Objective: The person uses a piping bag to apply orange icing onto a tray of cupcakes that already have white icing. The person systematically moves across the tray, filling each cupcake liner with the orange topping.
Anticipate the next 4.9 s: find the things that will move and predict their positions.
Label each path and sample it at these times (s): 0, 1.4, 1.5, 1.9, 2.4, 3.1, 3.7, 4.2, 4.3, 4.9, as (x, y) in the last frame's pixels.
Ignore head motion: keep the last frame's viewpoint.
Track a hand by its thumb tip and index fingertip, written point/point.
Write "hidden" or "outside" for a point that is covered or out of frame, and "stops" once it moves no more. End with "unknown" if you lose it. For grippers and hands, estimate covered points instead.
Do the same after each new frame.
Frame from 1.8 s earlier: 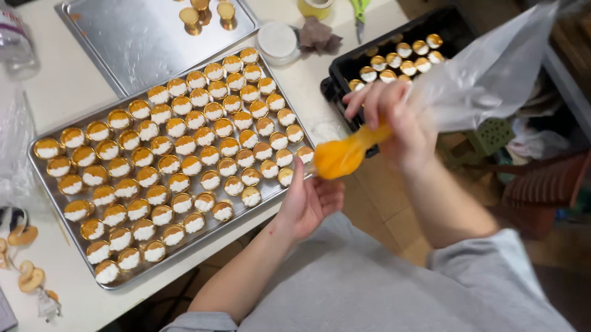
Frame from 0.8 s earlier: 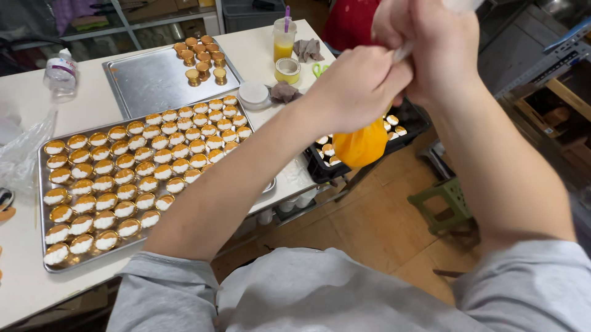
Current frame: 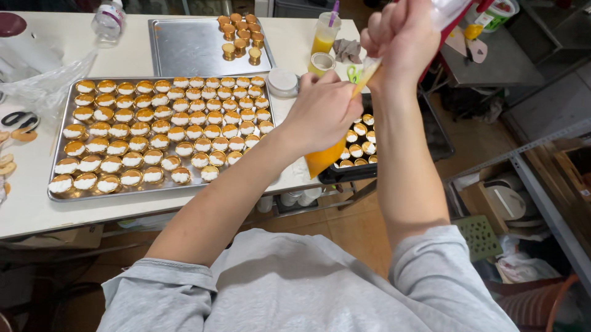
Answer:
clear piping bag of orange icing: (334, 134) (332, 111) (327, 107) (334, 112) (360, 126) (429, 218) (473, 242) (406, 200) (388, 197) (306, 181)
left hand: (356, 104)/(348, 108) (337, 91)/(339, 84) (332, 84)/(335, 76) (346, 85)/(351, 72) (281, 150)/(325, 147) (270, 145)/(313, 137) (419, 248)/(423, 223) (356, 253)/(343, 207) (357, 246)/(337, 187) (283, 190)/(283, 165)

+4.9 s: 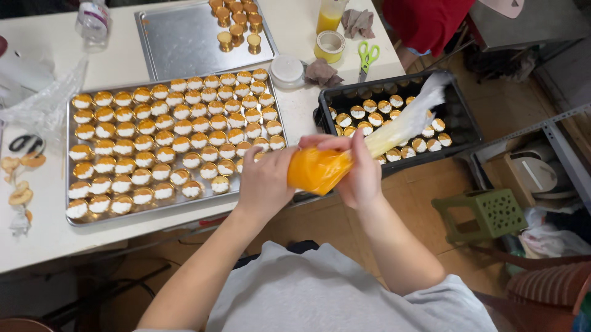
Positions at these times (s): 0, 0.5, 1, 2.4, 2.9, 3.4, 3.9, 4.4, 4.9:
clear piping bag of orange icing: (325, 169) (303, 203) (336, 181) (325, 158) (316, 149) (315, 147) (317, 146) stops
left hand: (299, 178)/(297, 152) (268, 175)/(292, 173) (302, 175)/(305, 164) (299, 161)/(309, 161) (293, 155)/(310, 155) (294, 154)/(309, 152) (294, 153)/(311, 153) stops
right hand: (364, 132)/(326, 152) (339, 196)/(301, 196) (377, 172)/(346, 167) (350, 138)/(329, 154) (328, 124)/(317, 147) (324, 119)/(318, 145) (326, 119)/(321, 144) (328, 118)/(324, 143) (331, 118)/(326, 143)

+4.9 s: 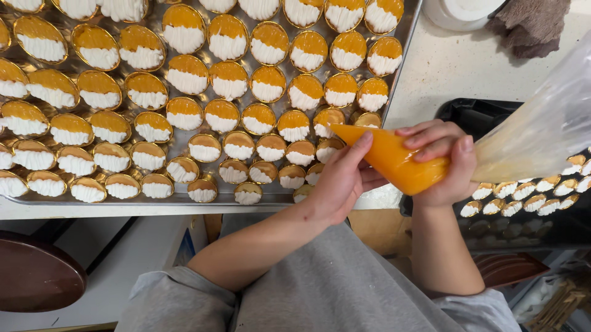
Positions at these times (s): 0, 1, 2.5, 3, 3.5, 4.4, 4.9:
clear piping bag of orange icing: (406, 160) (407, 158) (423, 170) (433, 173) (434, 175) (436, 174) (438, 170)
left hand: (363, 133)/(386, 139) (367, 132)/(389, 138) (381, 143)/(400, 149) (393, 147)/(411, 154) (393, 148)/(410, 156) (395, 146)/(414, 156) (399, 142)/(419, 154)
right hand: (470, 140)/(421, 163) (472, 139)/(425, 160) (492, 160)/(440, 172) (502, 166)/(447, 178) (504, 162)/(451, 179) (506, 159)/(456, 176) (512, 156)/(460, 173)

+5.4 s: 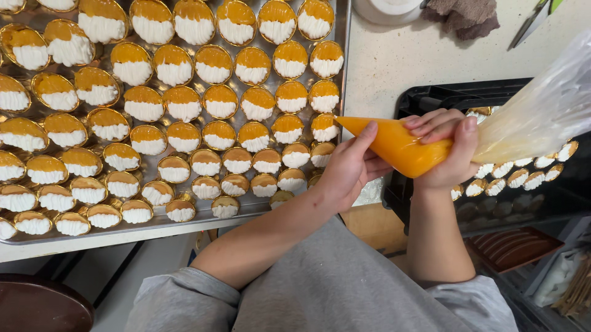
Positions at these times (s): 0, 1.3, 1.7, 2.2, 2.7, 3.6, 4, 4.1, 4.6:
clear piping bag of orange icing: (409, 147) (418, 181) (306, 201) (89, 203) outside outside outside outside (5, 193)
left hand: (368, 125)/(391, 137) (367, 161)/(388, 157) (271, 179)/(295, 170) (53, 192)/(97, 177) outside/(19, 180) outside/(28, 179) outside/(32, 176) outside/(31, 178) outside/(39, 176)
right hand: (475, 122)/(430, 146) (496, 169)/(441, 181) (346, 208)/(315, 199) (88, 198)/(97, 211) outside outside outside outside outside

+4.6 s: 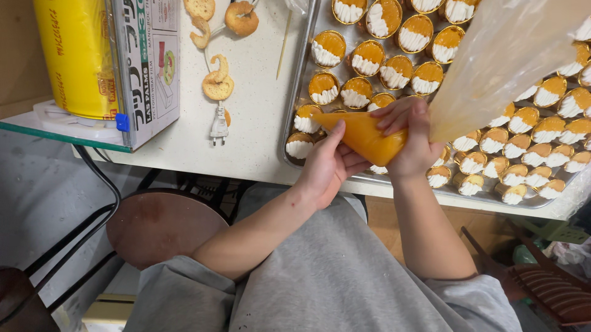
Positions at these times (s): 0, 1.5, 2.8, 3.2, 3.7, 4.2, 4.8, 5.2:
clear piping bag of orange icing: (374, 136) (383, 135) (360, 164) (350, 160) (354, 159) (357, 157) (361, 158) (367, 159)
left hand: (337, 123)/(365, 127) (347, 119)/(372, 125) (322, 151)/(350, 154) (313, 147)/(340, 149) (318, 147)/(347, 149) (320, 146)/(349, 149) (324, 145)/(354, 150) (330, 146)/(359, 151)
right hand: (421, 107)/(396, 131) (437, 103)/(406, 130) (400, 149)/(377, 165) (384, 137)/(364, 158) (389, 135)/(368, 155) (395, 133)/(374, 153) (400, 133)/(378, 153) (407, 133)/(384, 154)

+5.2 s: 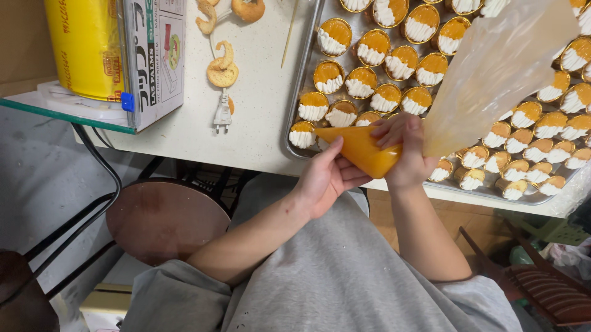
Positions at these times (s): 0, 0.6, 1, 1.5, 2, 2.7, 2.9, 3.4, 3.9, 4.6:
clear piping bag of orange icing: (372, 149) (383, 150) (414, 141) (407, 134) (410, 134) (414, 133) (413, 136) (414, 138) (414, 137) (400, 174)
left hand: (335, 137)/(364, 142) (344, 137)/(372, 144) (374, 126)/(398, 135) (369, 118)/(394, 129) (372, 119)/(396, 128) (377, 119)/(398, 126) (376, 122)/(398, 128) (377, 123)/(400, 129) (377, 121)/(400, 129) (360, 151)/(386, 162)
right hand: (414, 122)/(390, 144) (429, 126)/(402, 148) (481, 121)/(440, 143) (470, 111)/(436, 133) (475, 109)/(438, 133) (479, 111)/(443, 132) (477, 111)/(444, 132) (479, 113)/(444, 135) (479, 114)/(444, 133) (456, 170)/(419, 183)

